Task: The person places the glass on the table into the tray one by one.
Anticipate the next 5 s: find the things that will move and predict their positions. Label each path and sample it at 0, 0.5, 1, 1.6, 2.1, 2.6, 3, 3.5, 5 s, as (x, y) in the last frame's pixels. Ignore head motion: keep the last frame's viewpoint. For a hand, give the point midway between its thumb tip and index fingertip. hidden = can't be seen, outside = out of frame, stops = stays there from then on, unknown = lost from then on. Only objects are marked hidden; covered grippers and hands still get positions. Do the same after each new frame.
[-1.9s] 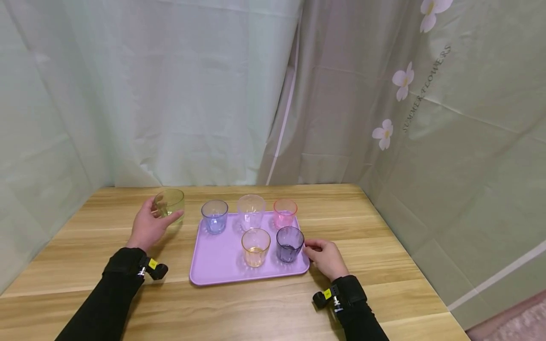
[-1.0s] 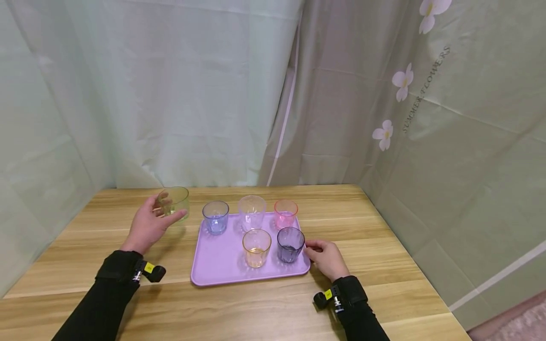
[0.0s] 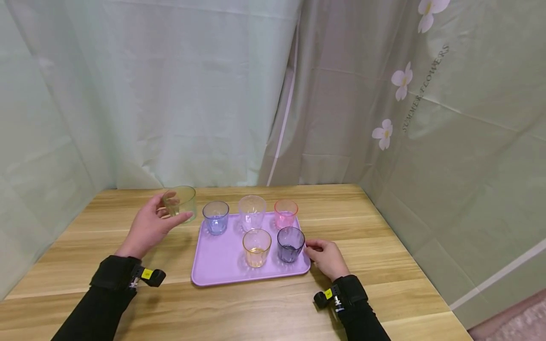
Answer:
green glass: (181, 204) (184, 206) (189, 208) (194, 213) (197, 219) (201, 223) (203, 228) (208, 234) (216, 247)
left hand: (172, 202) (177, 204) (183, 207) (187, 213) (190, 218) (194, 223) (197, 228) (201, 234) (209, 249)

